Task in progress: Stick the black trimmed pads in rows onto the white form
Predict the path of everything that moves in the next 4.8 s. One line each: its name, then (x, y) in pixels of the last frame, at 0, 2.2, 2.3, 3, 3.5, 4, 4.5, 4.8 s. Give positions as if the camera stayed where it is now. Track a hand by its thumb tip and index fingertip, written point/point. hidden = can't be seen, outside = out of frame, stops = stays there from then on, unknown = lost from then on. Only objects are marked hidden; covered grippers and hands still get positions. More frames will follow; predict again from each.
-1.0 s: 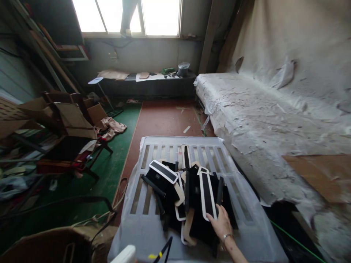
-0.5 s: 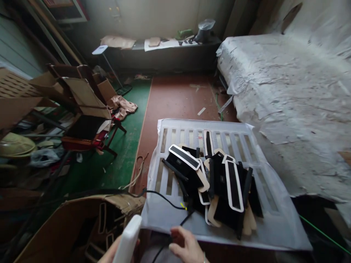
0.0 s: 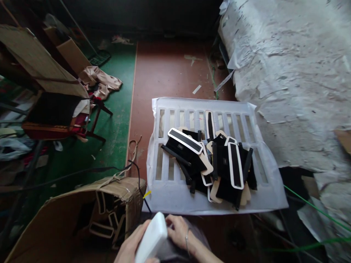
black pad with pale trim: (184, 145) (177, 136) (176, 131) (170, 122) (166, 119) (162, 121) (161, 124) (162, 124)
left hand: (159, 254)/(159, 220) (169, 135)/(172, 136) (169, 131)/(170, 132) (159, 131)/(161, 127) (156, 127)/(161, 125) (156, 119)/(160, 112) (155, 122)/(157, 119) (156, 125)/(157, 122)
right hand: (167, 231)/(164, 225) (184, 135)/(184, 137) (181, 131)/(184, 133) (163, 118)/(173, 119) (160, 120)/(170, 116) (160, 127)/(164, 122) (164, 119)/(166, 118) (164, 118)/(165, 118)

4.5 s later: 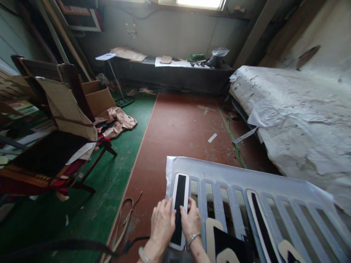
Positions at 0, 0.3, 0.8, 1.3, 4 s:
black pad with pale trim: (228, 257) (228, 257) (228, 257) (228, 257) outside
left hand: (171, 210)/(173, 201) (172, 216)/(173, 207) (169, 214)/(175, 198) (176, 221)/(185, 199) (183, 232)/(191, 206)
right hand: (184, 205)/(186, 198) (186, 204)/(186, 199) (185, 203)/(186, 199) (185, 200)/(187, 203) outside

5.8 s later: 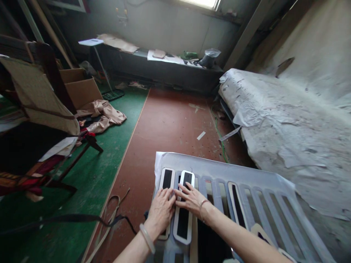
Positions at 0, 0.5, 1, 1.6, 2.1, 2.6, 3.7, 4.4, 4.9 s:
black pad with pale trim: (207, 241) (207, 241) (207, 241) (207, 241) (207, 241) (207, 241) (215, 252) (225, 257) (217, 254)
left hand: (174, 209)/(178, 196) (171, 206)/(178, 195) (170, 204)/(177, 193) (170, 204)/(178, 191) (172, 206)/(180, 194) (175, 209)/(180, 195) (176, 213)/(180, 196) (183, 221)/(187, 200) (184, 220)/(187, 200)
right hand: (183, 207)/(175, 205) (181, 200)/(192, 192) (178, 202)/(191, 193) (175, 201)/(187, 192) (181, 205)/(186, 194) (188, 214)/(194, 201) outside/(204, 245) outside/(202, 250) (204, 262)/(210, 257)

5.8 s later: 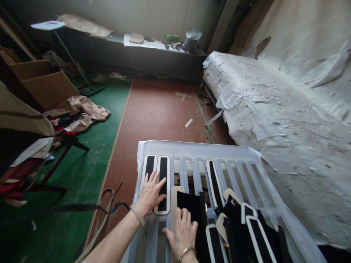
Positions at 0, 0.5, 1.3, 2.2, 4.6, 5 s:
black pad with pale trim: (188, 214) (184, 217) (199, 217) (191, 185) hidden (179, 186)
left hand: (165, 196)/(166, 179) (165, 196)/(166, 179) (165, 196)/(166, 180) (166, 195)/(167, 179) (175, 191)/(176, 178) (176, 192)/(176, 175)
right hand: (172, 226)/(178, 210) (173, 204)/(178, 188) (201, 218)/(202, 215) (191, 169)/(192, 173) unknown

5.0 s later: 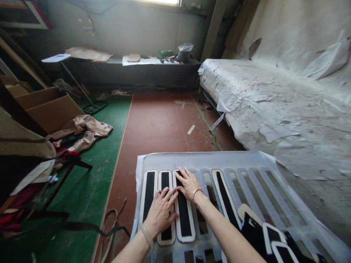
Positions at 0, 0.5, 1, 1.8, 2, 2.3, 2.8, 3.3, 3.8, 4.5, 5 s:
black pad with pale trim: outside outside outside outside outside outside (270, 253) (210, 209) (201, 201) stops
left hand: (180, 213)/(179, 192) (179, 213)/(181, 193) (177, 211)/(181, 196) (176, 210)/(181, 197) (176, 209)/(181, 197) (177, 209)/(182, 197) (176, 210)/(181, 197) (173, 210)/(180, 196) (174, 211)/(181, 196) (175, 209)/(182, 198) (189, 201)/(196, 190)
right hand: (179, 187)/(175, 172) (184, 197)/(179, 180) (193, 224)/(190, 210) outside outside outside (238, 235)/(272, 223) (205, 211)/(219, 198) (195, 201)/(204, 190) (195, 203)/(200, 191) (195, 205)/(200, 192)

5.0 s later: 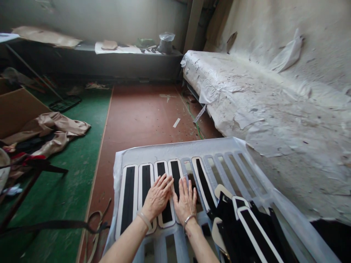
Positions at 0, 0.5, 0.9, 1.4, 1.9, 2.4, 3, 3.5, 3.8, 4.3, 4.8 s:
right hand: (175, 193)/(181, 180) (178, 197)/(182, 180) (175, 198)/(180, 184) (206, 199)/(211, 189) (202, 188)/(212, 184) (204, 188)/(211, 182) (210, 185)/(214, 182) (213, 202)/(213, 194) (227, 214)/(223, 203) outside/(252, 258) (245, 210)/(246, 205)

